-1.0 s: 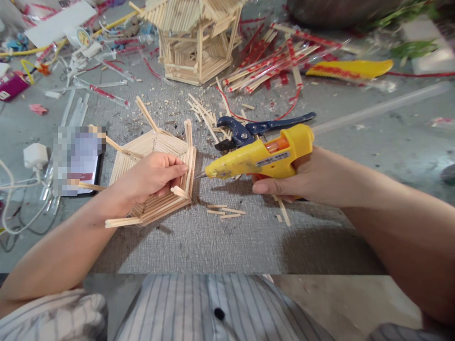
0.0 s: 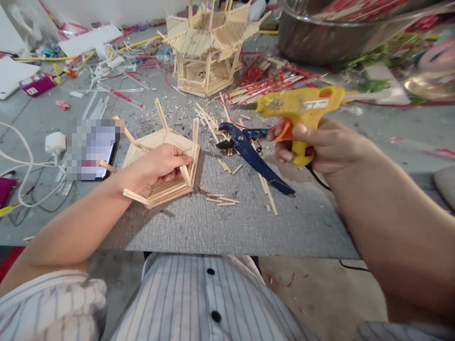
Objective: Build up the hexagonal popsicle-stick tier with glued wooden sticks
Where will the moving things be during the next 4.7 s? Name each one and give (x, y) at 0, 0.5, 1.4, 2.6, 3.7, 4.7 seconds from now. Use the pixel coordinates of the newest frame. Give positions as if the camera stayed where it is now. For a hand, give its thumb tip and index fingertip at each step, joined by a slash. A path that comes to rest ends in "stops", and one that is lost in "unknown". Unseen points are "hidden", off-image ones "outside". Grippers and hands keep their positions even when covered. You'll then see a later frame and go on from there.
yellow hot glue gun: (304, 109) (327, 88) (329, 100) (327, 102) stops
right hand: (293, 130)/(282, 132) (301, 98)/(302, 113) (316, 121)/(294, 126) (313, 124)/(293, 127) (309, 126)/(293, 127) (307, 125)/(292, 128)

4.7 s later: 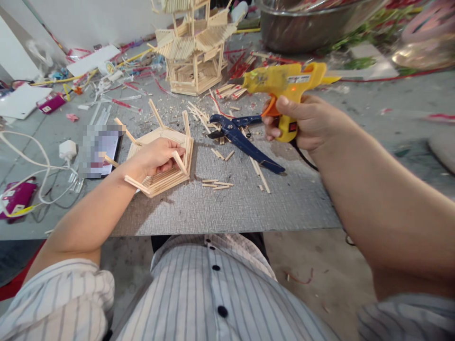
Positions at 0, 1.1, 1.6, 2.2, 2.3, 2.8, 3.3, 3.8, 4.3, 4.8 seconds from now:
yellow hot glue gun: (291, 82) (291, 83) (291, 83) (291, 83) (291, 83) (291, 83) (291, 83) (290, 83) (292, 82) (370, 55)
right hand: (277, 103)/(272, 110) (280, 103)/(271, 111) (280, 104)/(272, 111) (278, 104)/(271, 109) (279, 105)/(272, 110) (276, 104)/(271, 109) (276, 103)/(272, 110) (274, 105)/(270, 109) (278, 103)/(273, 108) (346, 75)/(348, 81)

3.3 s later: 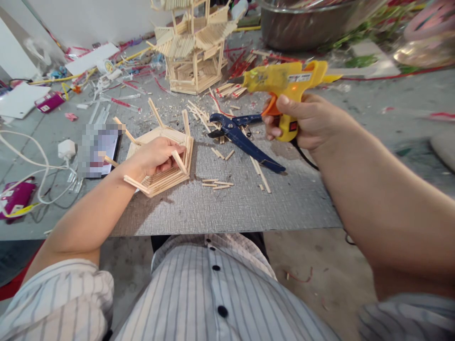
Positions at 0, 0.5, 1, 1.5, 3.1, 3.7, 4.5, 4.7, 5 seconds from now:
yellow hot glue gun: (292, 81) (291, 81) (293, 80) (372, 53) (353, 112) stops
hexagonal wooden stick tier: (159, 160) (159, 160) (159, 159) (157, 160) (157, 158) (158, 158) (169, 148) stops
right hand: (277, 102)/(272, 108) (275, 103)/(270, 108) (279, 101)/(273, 107) (347, 73)/(349, 80) (263, 112)/(260, 111) (216, 149)/(216, 148) (210, 153)/(209, 147) (199, 160)/(197, 155) (187, 169)/(184, 164)

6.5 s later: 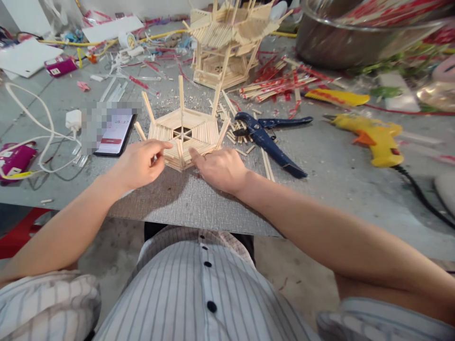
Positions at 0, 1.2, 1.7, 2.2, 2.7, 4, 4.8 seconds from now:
left hand: (161, 158)/(171, 153) (205, 152)/(190, 154) (204, 153)/(191, 155) (205, 152)/(192, 155) (204, 153)/(194, 155) (205, 154)/(200, 153) (206, 154)/(202, 152)
right hand: (202, 162)/(191, 150) (221, 124)/(220, 127) (221, 122)/(219, 126) (220, 122)/(218, 127) (219, 149)/(230, 156) (204, 171)/(203, 165) (204, 171)/(202, 164)

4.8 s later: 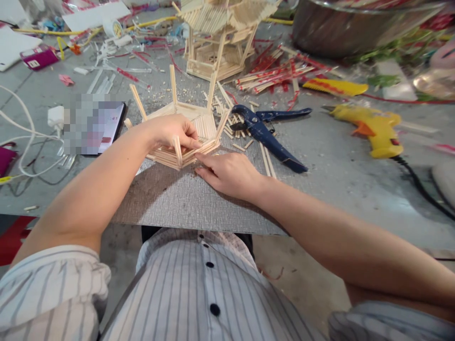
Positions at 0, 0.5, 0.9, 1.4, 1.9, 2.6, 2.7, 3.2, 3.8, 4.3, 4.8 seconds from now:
right hand: (200, 169)/(197, 162) (201, 170)/(198, 162) (201, 170)/(197, 160) (200, 170)/(197, 160) (201, 168)/(198, 158) (202, 167)/(198, 156) (202, 167)/(198, 156) (202, 167)/(198, 156) (202, 168)/(198, 156) (210, 161)/(208, 161) (223, 143)/(218, 143)

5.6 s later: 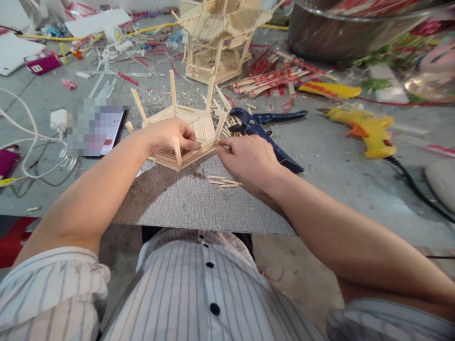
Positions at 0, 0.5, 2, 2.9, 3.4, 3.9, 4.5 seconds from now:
left hand: (199, 151)/(189, 153) (199, 150)/(190, 153) (201, 150)/(193, 154) (200, 150)/(195, 154) (204, 145)/(190, 155) (195, 131)/(191, 141) (126, 123)/(127, 97)
right hand: (220, 148)/(219, 150) (207, 161)/(206, 162) (206, 163)/(200, 156) (205, 163)/(200, 157) (205, 163)/(202, 160) (227, 135)/(220, 132) (227, 143)/(215, 139)

